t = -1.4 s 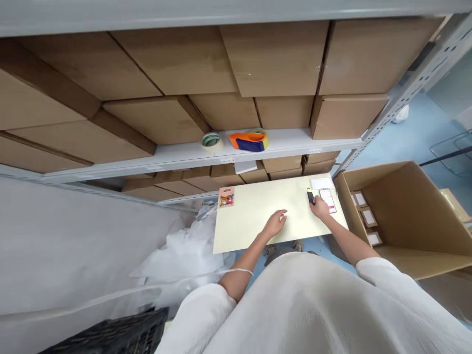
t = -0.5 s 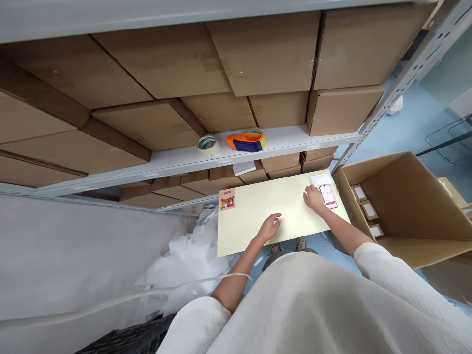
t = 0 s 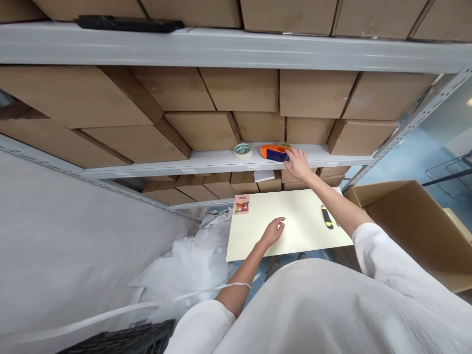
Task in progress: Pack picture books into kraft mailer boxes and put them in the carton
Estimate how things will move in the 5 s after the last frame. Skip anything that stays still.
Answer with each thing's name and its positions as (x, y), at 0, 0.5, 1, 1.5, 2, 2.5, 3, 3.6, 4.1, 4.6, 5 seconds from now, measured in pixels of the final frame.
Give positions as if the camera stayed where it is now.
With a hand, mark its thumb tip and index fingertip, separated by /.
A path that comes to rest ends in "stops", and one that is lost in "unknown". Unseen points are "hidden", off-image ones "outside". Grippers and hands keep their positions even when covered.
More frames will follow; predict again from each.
orange and blue tape dispenser: (276, 152) (279, 156) (309, 206) (314, 216) stops
white foam wrapping sheet: hidden hidden hidden hidden hidden hidden hidden hidden hidden (197, 269) (187, 259)
left hand: (283, 224)/(286, 219) (276, 226)/(280, 222) (289, 230)/(293, 227) (292, 235)/(296, 232) (288, 233)/(291, 229) (276, 237)/(281, 231) (261, 258)/(263, 249) (206, 291)/(206, 281) (201, 282)/(201, 274) (205, 277)/(205, 272) (193, 278)/(192, 270)
right hand: (286, 162)/(285, 152) (283, 164)/(282, 159) (309, 213)/(310, 211) (315, 225)/(314, 222) (312, 223)/(314, 220) (300, 225)/(299, 224) (283, 236)/(282, 235) (220, 263)/(219, 263) (215, 256)/(215, 256) (216, 262)/(214, 262) (196, 256)/(191, 258)

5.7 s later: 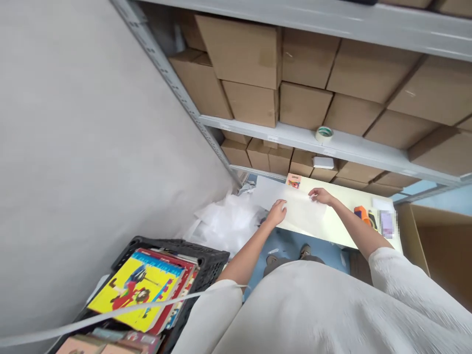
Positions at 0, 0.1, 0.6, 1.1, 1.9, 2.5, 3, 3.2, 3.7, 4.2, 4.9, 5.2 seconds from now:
small pink picture book: (294, 181) (294, 181) (294, 181) (294, 181) (294, 181) (292, 183) (304, 186) (312, 203) (317, 209) stops
white foam wrapping sheet: (289, 204) (298, 205) (306, 207) (299, 203) (296, 208) (294, 209) (295, 209) (296, 210) (299, 210) stops
left hand: (284, 210)/(288, 204) (292, 212)/(296, 205) (302, 215)/(305, 206) (295, 216)/(297, 206) (288, 216)/(294, 208) (287, 216)/(295, 209) (287, 217)/(295, 208) (286, 217)/(293, 208) (306, 223)/(311, 216) (307, 227)/(314, 219) (305, 219)/(314, 213) (306, 222)/(314, 216)
right hand: (312, 201)/(309, 197) (320, 203)/(316, 200) (333, 207)/(326, 207) (317, 216)/(319, 210) (304, 199)/(305, 198) (293, 192)/(300, 191) (308, 195)/(309, 196) (317, 211)/(318, 213) (330, 223)/(332, 221) (328, 221)/(334, 219) (312, 226)/(310, 219) (321, 221)/(318, 218)

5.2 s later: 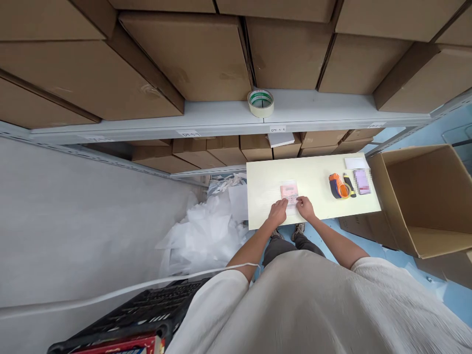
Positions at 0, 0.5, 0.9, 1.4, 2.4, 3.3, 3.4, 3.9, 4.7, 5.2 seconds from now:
black and yellow utility knife: (349, 184) (349, 184) (349, 184) (349, 184) (349, 184) (349, 184) (349, 184) (349, 184) (346, 183) (353, 174)
small pink picture book: (289, 195) (292, 194) (294, 192) (286, 195) (302, 191) (290, 191) (294, 191) (309, 186) stops
white foam wrapping sheet: (274, 200) (278, 199) (284, 198) (279, 197) (294, 193) (286, 194) (290, 193) (310, 188) (320, 189) (320, 191)
left hand: (283, 212)/(289, 201) (288, 210)/(292, 199) (299, 196)/(296, 198) (281, 199)/(281, 196) (300, 202)/(301, 196) (289, 205)/(288, 196) (293, 204)/(291, 196) (307, 203)/(308, 197) (304, 202)/(307, 198) (298, 205)/(300, 200)
right hand: (298, 204)/(295, 201) (298, 199)/(300, 199) (300, 194)/(298, 198) (293, 202)/(291, 201) (309, 197)/(308, 193) (298, 199)/(297, 197) (301, 199)/(299, 197) (318, 196)/(316, 194) (350, 193)/(347, 188) (354, 182)/(355, 176)

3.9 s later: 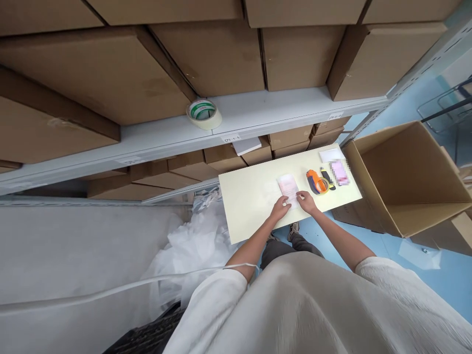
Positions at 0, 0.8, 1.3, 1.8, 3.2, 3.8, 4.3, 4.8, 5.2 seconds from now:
black and yellow utility knife: (327, 178) (326, 177) (329, 167) (286, 190) (274, 205) (278, 220) (278, 210) (279, 206) (292, 175)
left hand: (289, 205)/(289, 198) (286, 205)/(288, 200) (279, 209)/(281, 203) (261, 217)/(264, 210) (255, 226)/(257, 218) (255, 226)/(257, 218) (255, 227)/(257, 218) (255, 228)/(256, 219) (254, 221)/(255, 215)
right hand: (298, 197)/(296, 194) (331, 186)/(328, 182) (331, 176)/(332, 169) (287, 192)/(287, 190) (276, 209)/(279, 208) (282, 224)/(283, 223) (277, 214)/(282, 217) (278, 211)/(282, 209) (295, 176)/(292, 173)

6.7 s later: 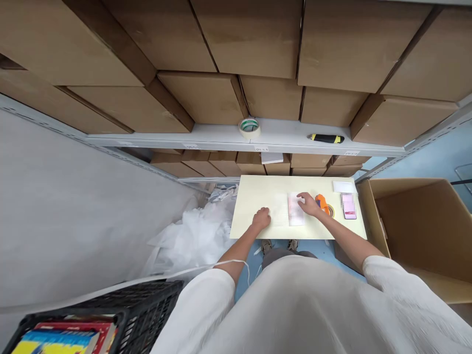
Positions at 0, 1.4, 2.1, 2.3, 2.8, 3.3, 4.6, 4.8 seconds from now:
small pink picture book: (296, 208) (278, 209) (272, 211) (263, 205) (246, 190) (246, 192) (252, 192) (252, 192)
white foam wrapping sheet: (291, 208) (278, 209) (272, 211) (263, 205) (246, 190) (246, 192) (252, 192) (252, 192)
left hand: (268, 217)/(269, 213) (267, 212)/(269, 208) (266, 218)/(266, 211) (256, 213)/(257, 207) (241, 211)/(243, 203) (242, 214)/(244, 206) (253, 249)/(254, 239) (237, 274)/(238, 261)
right hand: (300, 201)/(297, 197) (290, 212)/(291, 211) (279, 213)/(280, 212) (269, 207)/(270, 205) (254, 192)/(254, 191) (257, 195)/(258, 192) (279, 234)/(277, 233) (257, 254)/(254, 252)

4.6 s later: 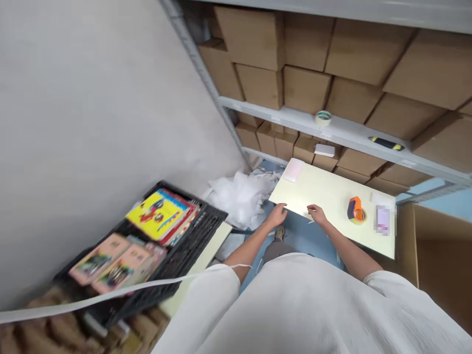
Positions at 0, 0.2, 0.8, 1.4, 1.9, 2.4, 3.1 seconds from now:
flat kraft mailer box with white label: hidden outside outside outside outside outside (129, 263)
left hand: (286, 211)/(288, 205) (271, 221)/(274, 213) (161, 312)/(160, 293) outside outside outside outside
right hand: (309, 210)/(307, 209) (289, 214)/(287, 213) (180, 285)/(178, 281) outside outside outside (159, 282)/(161, 265)

